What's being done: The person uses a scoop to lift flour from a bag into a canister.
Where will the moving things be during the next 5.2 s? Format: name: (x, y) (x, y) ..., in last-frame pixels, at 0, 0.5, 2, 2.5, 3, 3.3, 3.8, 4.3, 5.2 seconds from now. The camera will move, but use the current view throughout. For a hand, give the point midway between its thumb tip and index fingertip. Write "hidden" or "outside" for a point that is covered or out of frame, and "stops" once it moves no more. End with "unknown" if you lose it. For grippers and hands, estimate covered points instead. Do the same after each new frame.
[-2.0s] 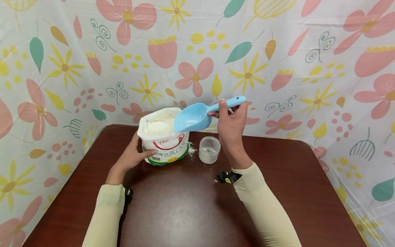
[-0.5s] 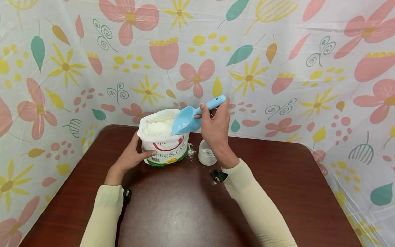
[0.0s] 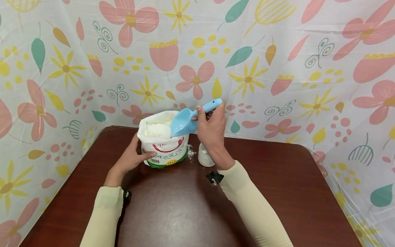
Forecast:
light blue plastic scoop: (190, 119) (189, 120) (185, 122) (181, 123) (180, 123) (177, 124) (176, 124) stops
right hand: (208, 106) (209, 107) (209, 111) (207, 111) (205, 112) (204, 113) (202, 113) stops

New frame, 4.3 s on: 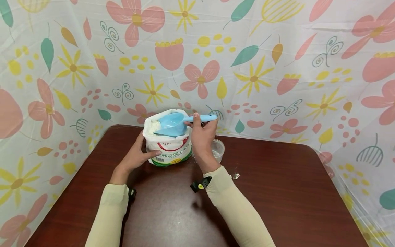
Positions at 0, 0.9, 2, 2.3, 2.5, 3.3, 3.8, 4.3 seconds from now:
light blue plastic scoop: (178, 123) (178, 123) (188, 119) (191, 118) (193, 118) (205, 118) (215, 121) (226, 126)
right hand: (205, 113) (205, 113) (216, 109) (220, 108) (223, 109) (236, 111) (249, 114) (260, 119)

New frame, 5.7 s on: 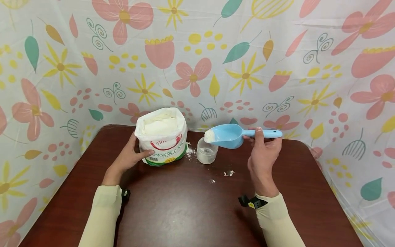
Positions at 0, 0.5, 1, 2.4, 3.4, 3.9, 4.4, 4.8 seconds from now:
light blue plastic scoop: (234, 135) (235, 136) (233, 138) (229, 138) (223, 139) (220, 139) stops
right hand: (268, 128) (268, 126) (263, 128) (252, 128) (241, 131) (235, 131) stops

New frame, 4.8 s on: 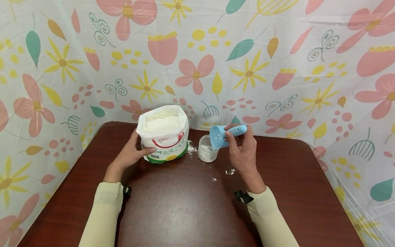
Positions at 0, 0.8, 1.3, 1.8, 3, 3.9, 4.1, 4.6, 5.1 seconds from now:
light blue plastic scoop: (222, 136) (221, 136) (223, 137) (226, 135) (221, 126) (208, 116) (205, 115) (198, 114) (193, 115)
right hand: (236, 130) (234, 131) (240, 129) (252, 126) (254, 118) (241, 106) (237, 105) (227, 103) (217, 101)

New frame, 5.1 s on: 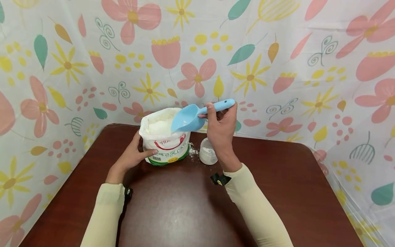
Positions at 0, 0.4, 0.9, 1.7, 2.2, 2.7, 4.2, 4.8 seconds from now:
light blue plastic scoop: (195, 117) (194, 116) (192, 117) (188, 119) (187, 119) (186, 120) (182, 120) (181, 121)
right hand: (219, 104) (215, 102) (209, 103) (204, 107) (204, 108) (203, 109) (199, 113) (200, 112)

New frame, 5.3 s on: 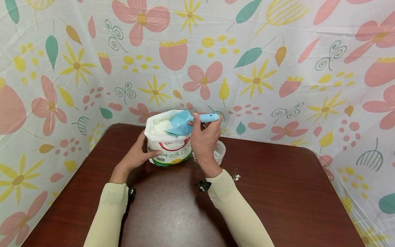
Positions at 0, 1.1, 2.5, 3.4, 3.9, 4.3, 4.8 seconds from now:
right hand: (206, 115) (207, 114) (203, 113) (204, 112) (210, 111) (214, 110) (218, 110)

